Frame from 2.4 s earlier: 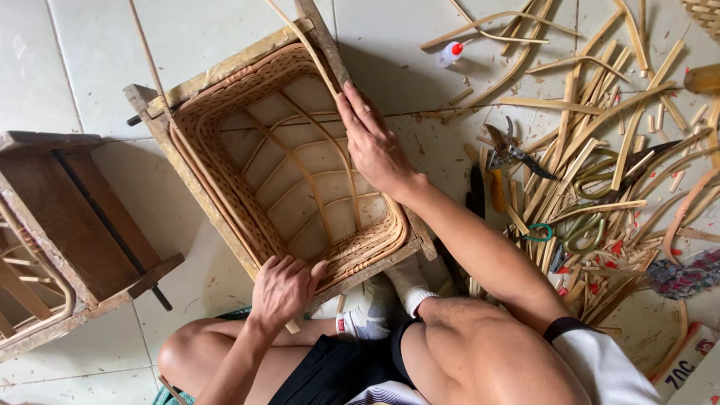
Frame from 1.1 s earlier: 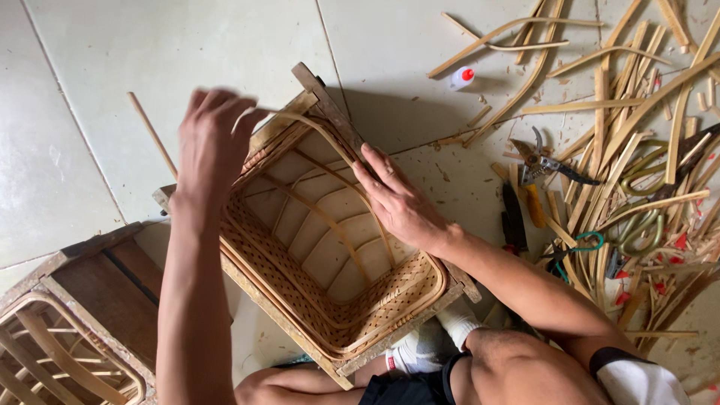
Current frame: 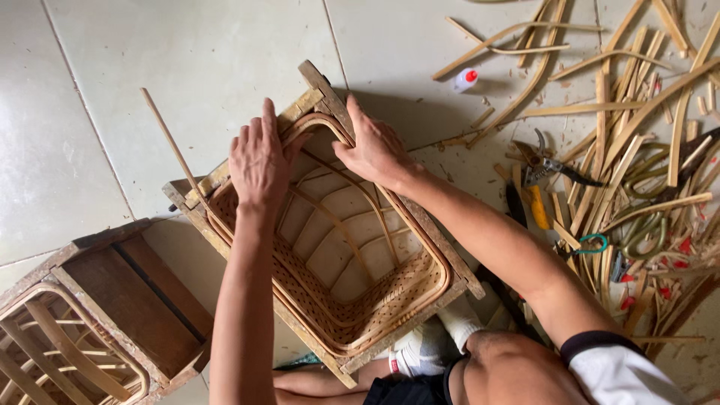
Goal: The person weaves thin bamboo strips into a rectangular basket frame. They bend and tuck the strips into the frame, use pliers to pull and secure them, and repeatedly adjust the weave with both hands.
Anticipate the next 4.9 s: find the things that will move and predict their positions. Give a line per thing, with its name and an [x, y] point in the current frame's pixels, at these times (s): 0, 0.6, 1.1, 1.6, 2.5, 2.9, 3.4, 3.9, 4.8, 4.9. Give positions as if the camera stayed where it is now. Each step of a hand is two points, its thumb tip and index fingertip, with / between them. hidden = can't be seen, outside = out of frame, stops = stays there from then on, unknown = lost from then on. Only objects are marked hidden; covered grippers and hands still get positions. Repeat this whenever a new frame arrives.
woven basket in wooden frame: [326, 231] [328, 223] [324, 217] [318, 216] [326, 218] [325, 218] [325, 218] [317, 227] [324, 227] [324, 225]
long bamboo rim strip: [399, 320] [397, 313] [407, 291] [378, 322] [399, 307] [398, 311] [393, 313] [390, 316] [393, 309] [394, 305]
left hand: [309, 141]/[261, 99] [298, 137]/[250, 91] [230, 222]/[195, 198] [240, 229]/[202, 203] [234, 209]/[180, 208] [226, 221]/[191, 209] [256, 166]/[257, 152] [244, 173]/[248, 172] [250, 160]/[251, 161] [251, 156]/[254, 154]
right hand: [333, 142]/[348, 92] [314, 140]/[338, 47] [347, 343]/[350, 330] [335, 318]/[338, 296] [242, 175]/[255, 171] [292, 126]/[301, 126] [291, 121]/[294, 125] [370, 102]/[363, 81] [520, 192]/[566, 147] [542, 188]/[574, 164]

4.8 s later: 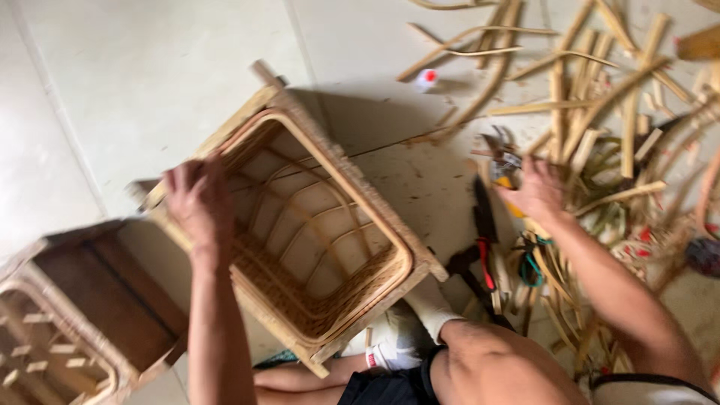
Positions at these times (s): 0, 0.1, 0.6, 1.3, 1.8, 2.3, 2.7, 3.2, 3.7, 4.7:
woven basket in wooden frame: [295, 225] [294, 223] [288, 219] [286, 220] [282, 215] [291, 219] stops
long bamboo rim strip: [366, 304] [365, 299] [362, 306] [355, 305] [345, 303] [361, 302] stops
yellow and black handled pruning shears: [506, 164] [517, 164] [307, 206] [284, 192] [285, 183] [343, 181] [516, 130] [499, 127] stops
left hand: [218, 159]/[219, 161] [218, 156]/[221, 154] [225, 160]/[224, 153] [228, 166]/[229, 144] [229, 166]/[222, 142] [222, 168]/[227, 144] [235, 162]/[232, 156] [246, 162]/[228, 157] [245, 167]/[227, 157] [250, 165]/[244, 160]
right hand: [489, 187]/[528, 142] [509, 182]/[538, 159] [313, 230]/[321, 227] [290, 215]/[286, 196] [286, 206]/[288, 190] [337, 203]/[333, 194] [493, 146]/[533, 113] [256, 158]/[267, 164] [240, 148]/[259, 148] [250, 150]/[255, 148]

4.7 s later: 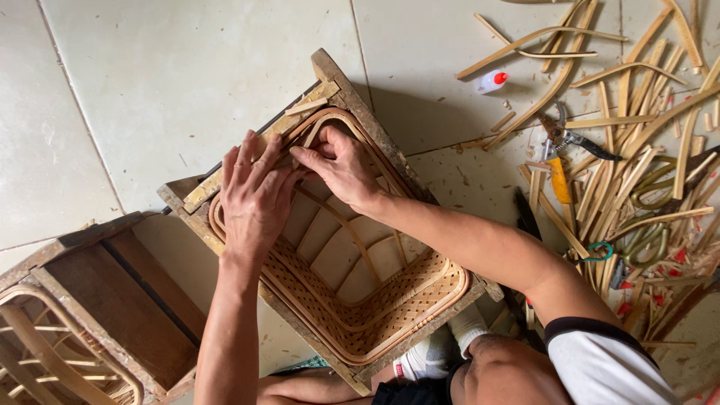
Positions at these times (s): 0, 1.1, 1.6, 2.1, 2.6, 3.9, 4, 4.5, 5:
woven basket in wooden frame: [335, 231] [322, 243] [327, 244] [323, 236] [323, 234] [325, 242] [324, 242] [328, 235] [330, 237]
long bamboo rim strip: [414, 324] [415, 323] [426, 323] [427, 310] [427, 309] [430, 325] [429, 324] [428, 292] [431, 283]
dark hammer: [516, 300] [516, 300] [516, 300] [526, 279] [519, 335] [448, 279] [453, 279] [406, 325] [405, 322]
left hand: [295, 165]/[289, 158] [257, 216]/[253, 210] [270, 207]/[266, 207] [268, 193]/[264, 195] [274, 190]/[266, 193] [283, 193]/[274, 193] [280, 192]/[273, 192] [270, 188]/[265, 190] [266, 185]/[264, 185]
right hand: [297, 149]/[301, 146] [521, 249]/[520, 242] [544, 258]/[557, 239] [528, 280]/[532, 267] [523, 320]/[512, 302] [483, 280]/[460, 248] [488, 274]/[467, 251] [426, 331]/[407, 299] [420, 328]/[403, 299]

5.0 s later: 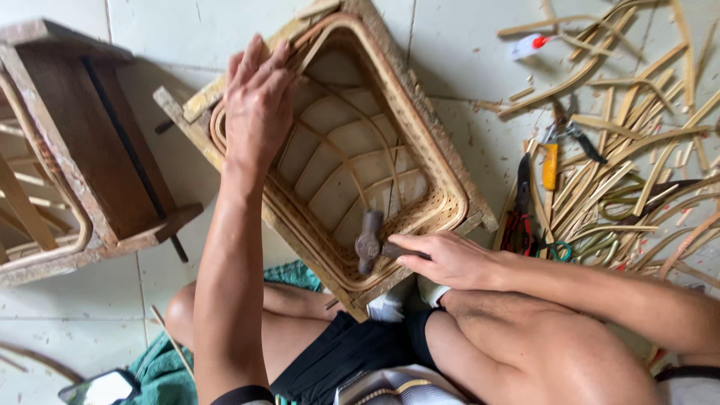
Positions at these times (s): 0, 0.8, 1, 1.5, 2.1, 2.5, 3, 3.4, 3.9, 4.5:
woven basket in wooden frame: [338, 152] [337, 156] [337, 152] [335, 150] [340, 157] [342, 163] [339, 168] [339, 171] stops
long bamboo rim strip: [422, 222] [410, 246] [411, 243] [422, 237] [420, 231] [404, 248] [394, 267] [391, 274] [420, 245] [425, 241]
dark hammer: [389, 249] [495, 204] [487, 203] [487, 236] stops
left hand: [291, 75]/[290, 73] [291, 79]/[287, 76] [291, 77]/[289, 72] [293, 75]/[291, 73] [295, 85]/[292, 81] [300, 83]/[294, 79] [288, 91]/[286, 84] [276, 90]/[274, 88] [275, 93]/[268, 66] [274, 80]/[272, 63]
right hand: [401, 258]/[390, 232] [494, 212]/[497, 192] [483, 225]/[486, 202] [363, 290]/[364, 278] [369, 289]/[370, 281] [293, 215]/[299, 192] [263, 212]/[264, 208] [263, 193]/[262, 195] [393, 115]/[364, 109] [385, 119]/[360, 113]

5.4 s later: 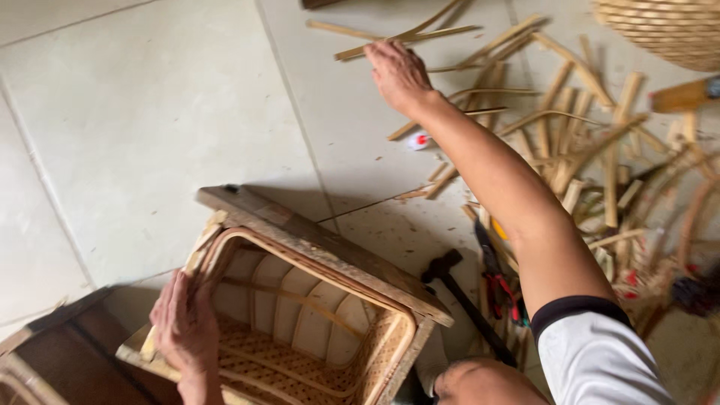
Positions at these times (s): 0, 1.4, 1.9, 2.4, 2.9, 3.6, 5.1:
long bamboo rim strip: [382, 369] [385, 361] [385, 358] [384, 361] [385, 362] [379, 361] [352, 369]
red and black handled pliers: [498, 287] [498, 287] [504, 260] [478, 259] [500, 294] [505, 302] [505, 302]
dark-bladed knife with wooden handle: [486, 245] [486, 245] [486, 245] [486, 245] [486, 245] [465, 242] [237, 191]
straight flat bamboo stick: [405, 40] [483, 225] [467, 232] stops
left hand: [201, 283]/[184, 274] [203, 267]/[193, 268] [206, 265]/[196, 268] [205, 266]/[196, 272] [203, 269]/[196, 274] [215, 252]/[197, 254] [220, 253]/[199, 249]
right hand: [372, 70]/[364, 45] [481, 241]/[484, 241] [523, 212]/[528, 205] [494, 234]/[498, 227] [510, 290]/[512, 275] [463, 239]/[479, 224] [244, 215]/[249, 210]

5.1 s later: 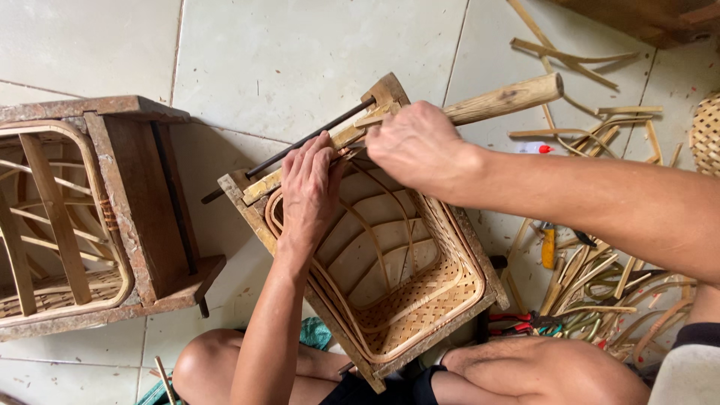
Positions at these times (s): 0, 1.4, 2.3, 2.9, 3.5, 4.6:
woven basket in wooden frame: [369, 242] [365, 241] [364, 241] [364, 242] [370, 242] [350, 251]
long bamboo rim strip: [430, 322] [430, 327] [422, 334] [413, 341] [414, 348] [407, 333]
dark-bladed knife with wooden handle: [439, 117] [511, 185] [446, 202] stops
left hand: [341, 162]/[331, 147] [322, 164]/[331, 144] [325, 163]/[328, 148] [327, 167]/[329, 151] [330, 168]/[332, 152] [308, 170]/[300, 157]
right hand: [396, 141]/[404, 139] [495, 182]/[496, 192] [372, 126]/[350, 137] [381, 123]/[365, 131] [385, 120]/[369, 116] [540, 198]/[539, 195]

